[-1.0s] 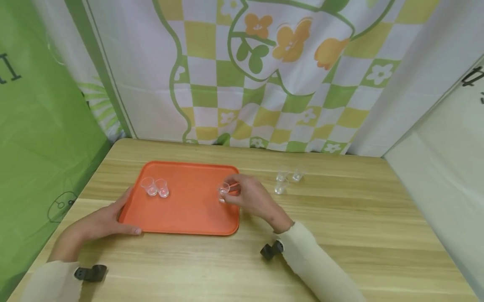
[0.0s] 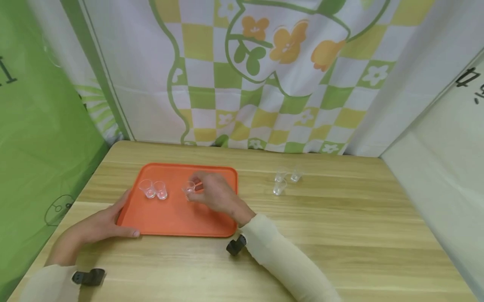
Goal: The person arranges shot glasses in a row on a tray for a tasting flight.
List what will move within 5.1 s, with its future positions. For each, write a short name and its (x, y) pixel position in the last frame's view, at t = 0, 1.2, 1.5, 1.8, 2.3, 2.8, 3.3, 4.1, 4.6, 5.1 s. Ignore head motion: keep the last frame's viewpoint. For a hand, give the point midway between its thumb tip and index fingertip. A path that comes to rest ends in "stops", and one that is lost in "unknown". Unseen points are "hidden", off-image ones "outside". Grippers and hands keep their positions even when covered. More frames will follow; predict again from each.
clear shot glass: (189, 190) (174, 192) stops
right hand: (191, 189) (176, 189) (176, 189) (175, 188) (175, 188) (175, 188) (181, 183) (204, 173) (224, 171) (247, 173)

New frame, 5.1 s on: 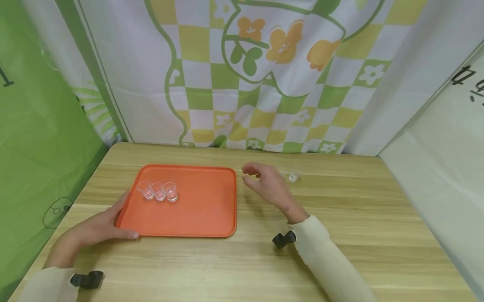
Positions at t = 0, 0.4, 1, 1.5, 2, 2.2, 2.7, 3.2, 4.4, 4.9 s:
right hand: (245, 173) (261, 174) (275, 177) (278, 178) (279, 180) (279, 180) (279, 182) (280, 183) (279, 185) (275, 184)

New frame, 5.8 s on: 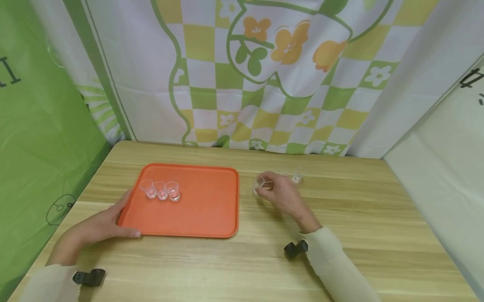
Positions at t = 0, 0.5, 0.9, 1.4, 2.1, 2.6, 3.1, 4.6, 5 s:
clear shot glass: (258, 185) (240, 185) (224, 188) (209, 190) (196, 193) (191, 193) (188, 192) stops
right hand: (259, 185) (241, 185) (225, 190) (209, 193) (197, 193) (194, 195) (191, 193) (188, 191) (189, 190)

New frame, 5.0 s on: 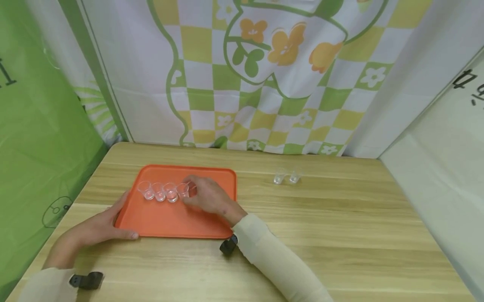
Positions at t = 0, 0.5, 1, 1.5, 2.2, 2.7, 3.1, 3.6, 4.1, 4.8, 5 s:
right hand: (187, 191) (198, 187) (221, 183) (243, 180) (283, 169) (295, 167) (298, 167) (299, 170) (297, 173) stops

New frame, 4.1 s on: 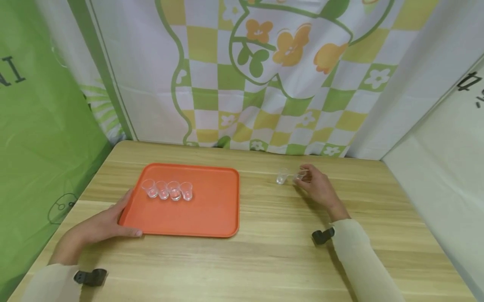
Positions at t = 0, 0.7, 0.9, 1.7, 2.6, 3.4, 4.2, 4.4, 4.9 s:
clear shot glass: (299, 177) (299, 177) (299, 176) (301, 177) (293, 168) (264, 174) (236, 180) (229, 182) (215, 187)
right hand: (300, 174) (301, 175) (301, 175) (303, 173) (294, 167) (265, 174) (237, 182) (230, 184) (217, 188)

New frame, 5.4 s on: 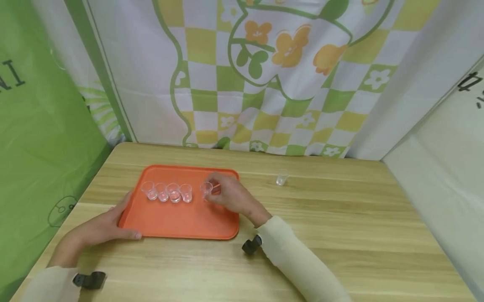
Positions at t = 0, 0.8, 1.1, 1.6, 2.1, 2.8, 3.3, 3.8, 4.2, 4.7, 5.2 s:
right hand: (208, 193) (204, 192) (202, 192) (202, 194) (202, 195) (213, 188) (231, 182) (259, 170) (276, 165) (282, 169) (283, 172)

